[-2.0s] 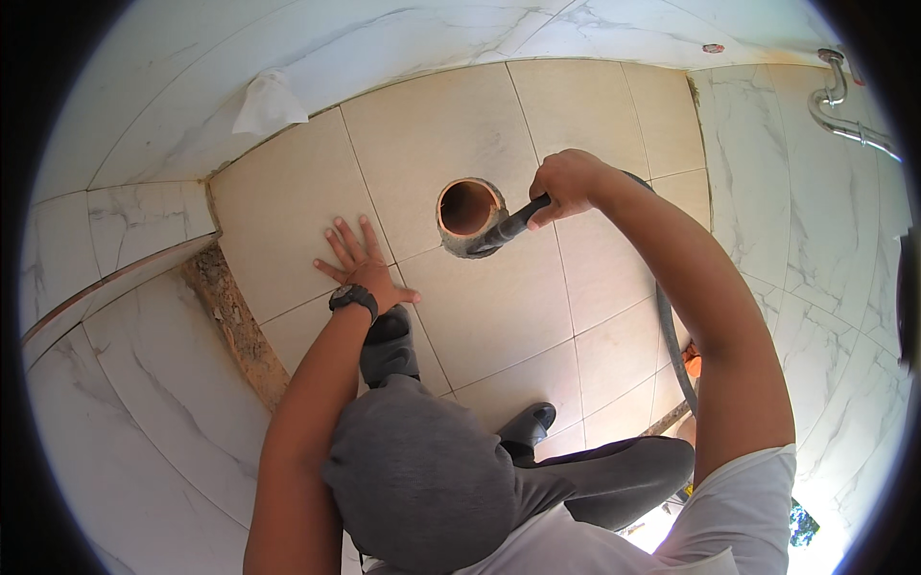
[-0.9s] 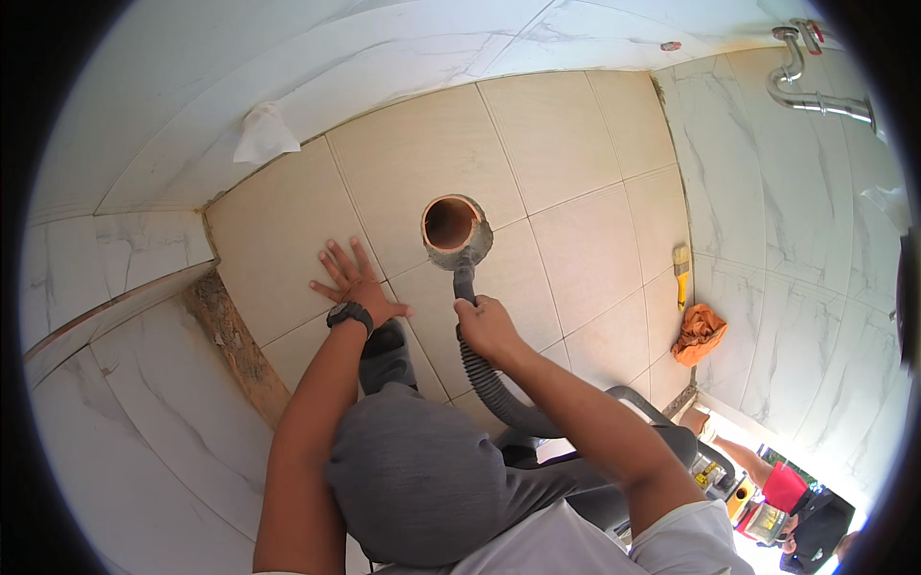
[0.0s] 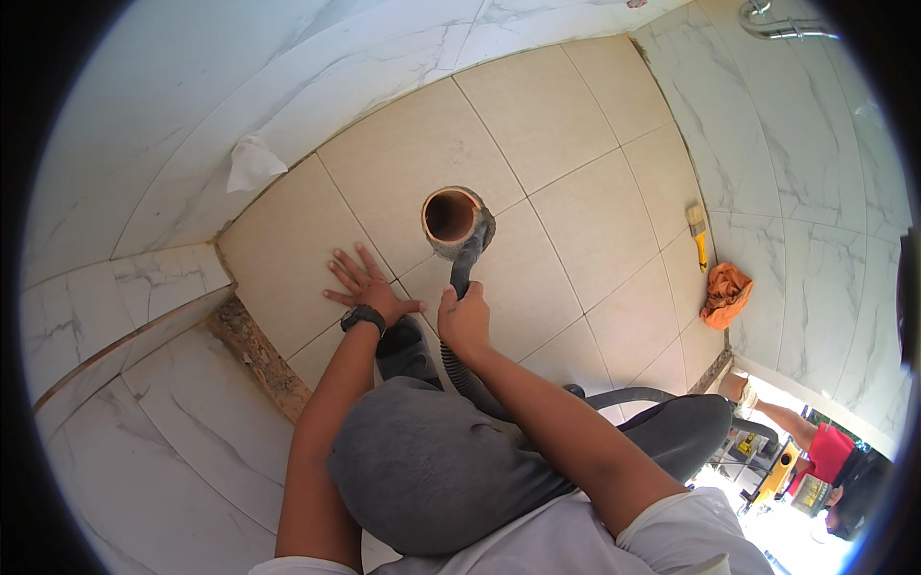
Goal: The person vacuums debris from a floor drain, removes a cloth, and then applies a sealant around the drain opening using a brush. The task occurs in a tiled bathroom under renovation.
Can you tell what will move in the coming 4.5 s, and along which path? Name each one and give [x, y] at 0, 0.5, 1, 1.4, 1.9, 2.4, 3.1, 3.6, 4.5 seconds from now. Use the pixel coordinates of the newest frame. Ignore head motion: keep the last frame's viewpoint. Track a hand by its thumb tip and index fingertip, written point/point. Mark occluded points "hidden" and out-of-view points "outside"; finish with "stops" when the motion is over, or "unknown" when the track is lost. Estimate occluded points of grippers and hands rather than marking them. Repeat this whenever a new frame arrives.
black vacuum hose with nozzle: [460, 280] [459, 279] [465, 282] [465, 279] [462, 274] [469, 282] [454, 278] [503, 266] [501, 251]
right hand: [447, 287]/[464, 291] [447, 290]/[466, 287] [455, 296]/[472, 293] [459, 289]/[474, 286] [454, 287]/[468, 290] [459, 288]/[472, 289] [447, 287]/[461, 289] [497, 277]/[511, 277] [500, 263]/[514, 261]

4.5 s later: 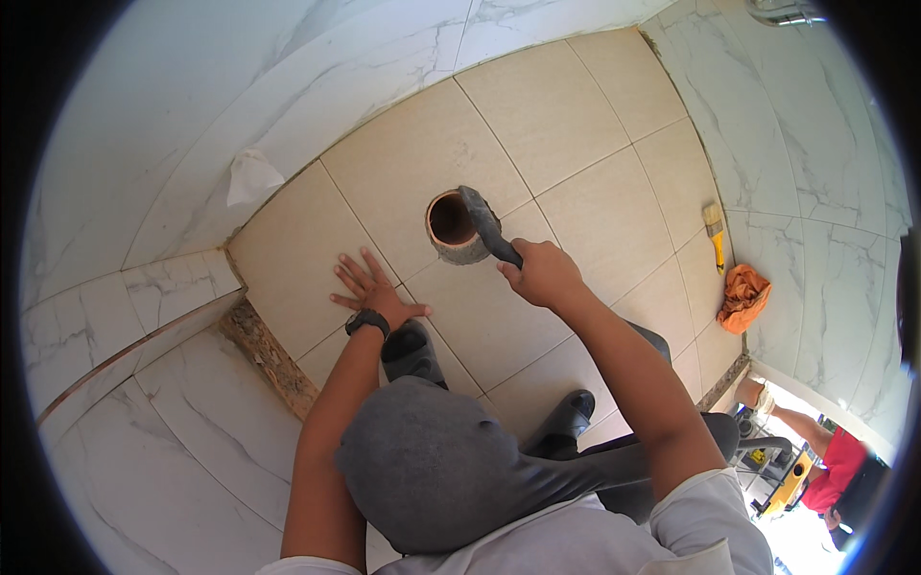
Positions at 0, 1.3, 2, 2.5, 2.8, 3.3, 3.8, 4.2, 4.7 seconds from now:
black vacuum hose with nozzle: [507, 254] [485, 282] [493, 283] [496, 267] [496, 277] [499, 275] [465, 281] stops
right hand: [505, 267]/[521, 265] [480, 290]/[497, 296] [488, 293]/[496, 290] [493, 271]/[505, 291] [492, 282]/[500, 299] [501, 291]/[516, 288] [450, 287]/[466, 297] [435, 300]/[459, 300] [447, 295]/[469, 300]

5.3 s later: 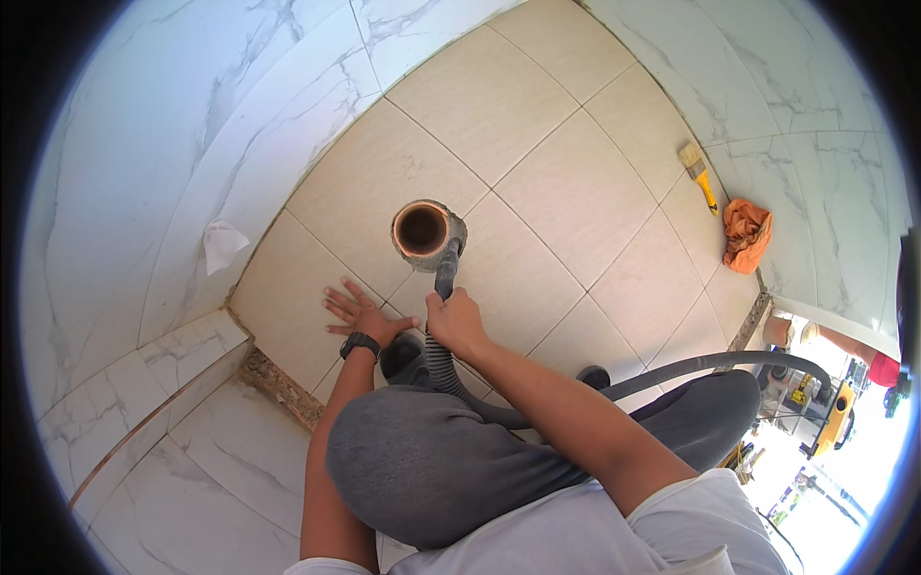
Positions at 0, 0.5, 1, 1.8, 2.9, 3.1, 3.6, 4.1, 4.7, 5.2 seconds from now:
black vacuum hose with nozzle: [443, 286] [432, 288] [464, 272] [486, 250] [585, 160] [771, 215] [895, 230] [876, 206] [872, 206] [864, 200]
left hand: [417, 324]/[338, 281] [414, 320]/[337, 279] [423, 324]/[341, 281] [425, 325]/[344, 283] [388, 306]/[327, 263] [353, 296]/[305, 259] [407, 177]/[408, 93] [710, 246]/[720, 181] unknown
right hand: [429, 292]/[449, 302] [416, 294]/[437, 303] [448, 278]/[467, 286] [492, 262]/[494, 248] [609, 206]/[619, 210] [791, 260]/[787, 254] unknown

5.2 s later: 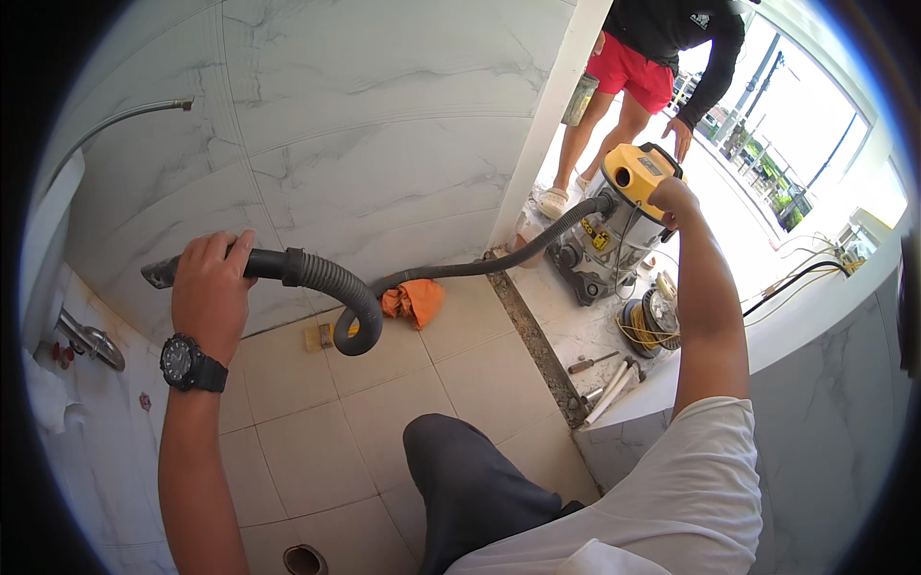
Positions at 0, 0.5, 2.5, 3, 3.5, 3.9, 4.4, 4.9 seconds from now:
black vacuum hose with nozzle: [268, 264] [309, 213] hidden [372, 504] stops
grey bucket with wire handle: [580, 99] [580, 99] [391, 410] [332, 478] [329, 566] outside outside outside
cement-coated brush with yellow handle: hidden hidden [371, 492] [371, 492] [371, 492] [371, 492] [371, 492] outside
left hand: [241, 278]/[246, 233] [279, 210]/[295, 195] unknown
right hand: [653, 199]/[663, 205] [659, 91]/[665, 107] [393, 403]/[385, 385] [326, 489]/[306, 471] outside outside outside outside

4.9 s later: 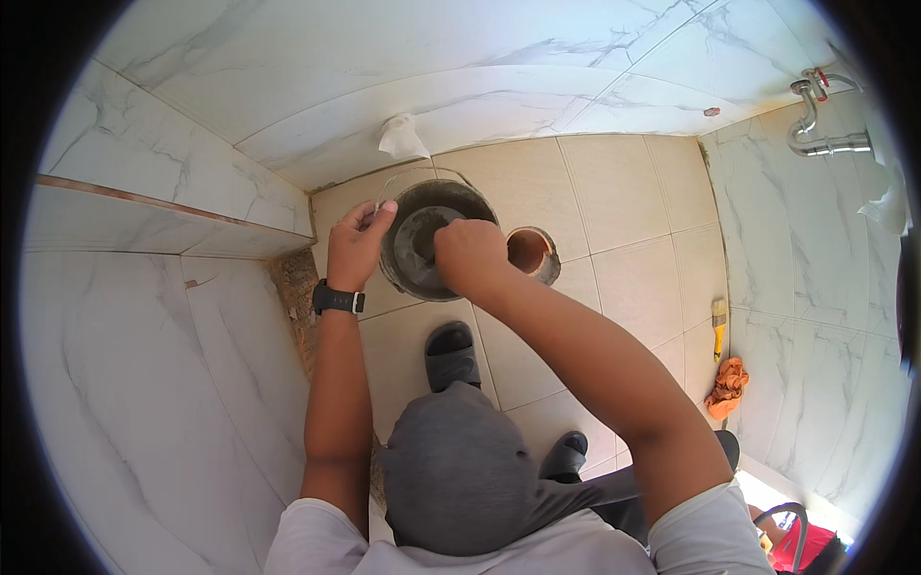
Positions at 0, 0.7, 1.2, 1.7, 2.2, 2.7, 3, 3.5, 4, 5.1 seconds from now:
grey bucket with wire handle: [436, 240] [466, 263] [467, 260] [465, 264] [472, 268] [477, 263] stops
cement-coated brush with yellow handle: [439, 237] [460, 247] [446, 268] [469, 252] [449, 263] [468, 252] [481, 244] [477, 249] [458, 268] [470, 268]
left hand: [392, 204]/[389, 210] [421, 229]/[411, 235] [418, 233]/[413, 224] [418, 237]/[411, 228] [426, 235]/[418, 227] [436, 232]/[427, 224] [435, 231]/[424, 225] [434, 234]/[425, 228] [427, 235]/[416, 234] [424, 235]/[413, 243]
right hand: [446, 258]/[454, 254] [462, 256]/[471, 239] [450, 285]/[461, 275] [468, 256]/[487, 251] [449, 278]/[464, 271] [478, 272]/[486, 256] [497, 264]/[495, 243] [479, 264]/[496, 260] [460, 280]/[479, 276] [472, 282]/[491, 279]

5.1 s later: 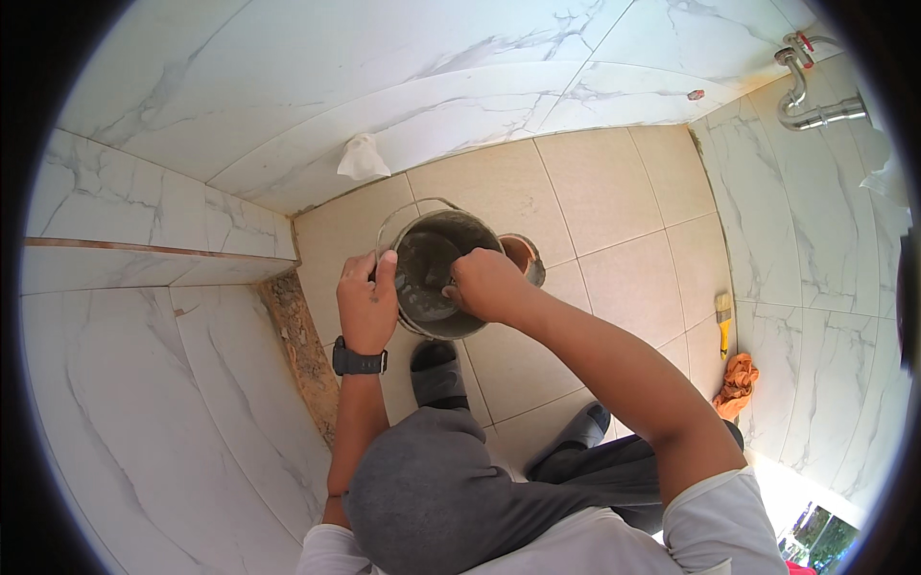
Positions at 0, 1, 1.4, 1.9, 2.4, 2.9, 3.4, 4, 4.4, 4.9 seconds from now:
grey bucket with wire handle: [445, 275] [455, 273] [461, 271] [460, 275] [454, 276] [450, 270] [449, 269] [434, 272] [407, 279] [397, 281]
cement-coated brush with yellow handle: [446, 282] [478, 251] [482, 240] [455, 242] [444, 246] [485, 261] [481, 275] [502, 239] [557, 250] [523, 275]
left hand: [390, 253]/[384, 261] [405, 255]/[393, 254] [417, 250]/[409, 248] [421, 245]/[414, 241] [413, 247]/[405, 243] [400, 244]/[393, 242] [401, 241]/[393, 240] [371, 246]/[367, 247] [345, 257]/[345, 256] [337, 259]/[340, 262]
right hand: [449, 295]/[468, 291] [488, 246]/[499, 244] [481, 240]/[496, 233] [448, 241]/[473, 241] [440, 248]/[466, 240] [488, 246]/[499, 244] [496, 271]/[499, 264] [568, 189]/[549, 213] [599, 219]/[591, 236] [522, 257]/[531, 267]

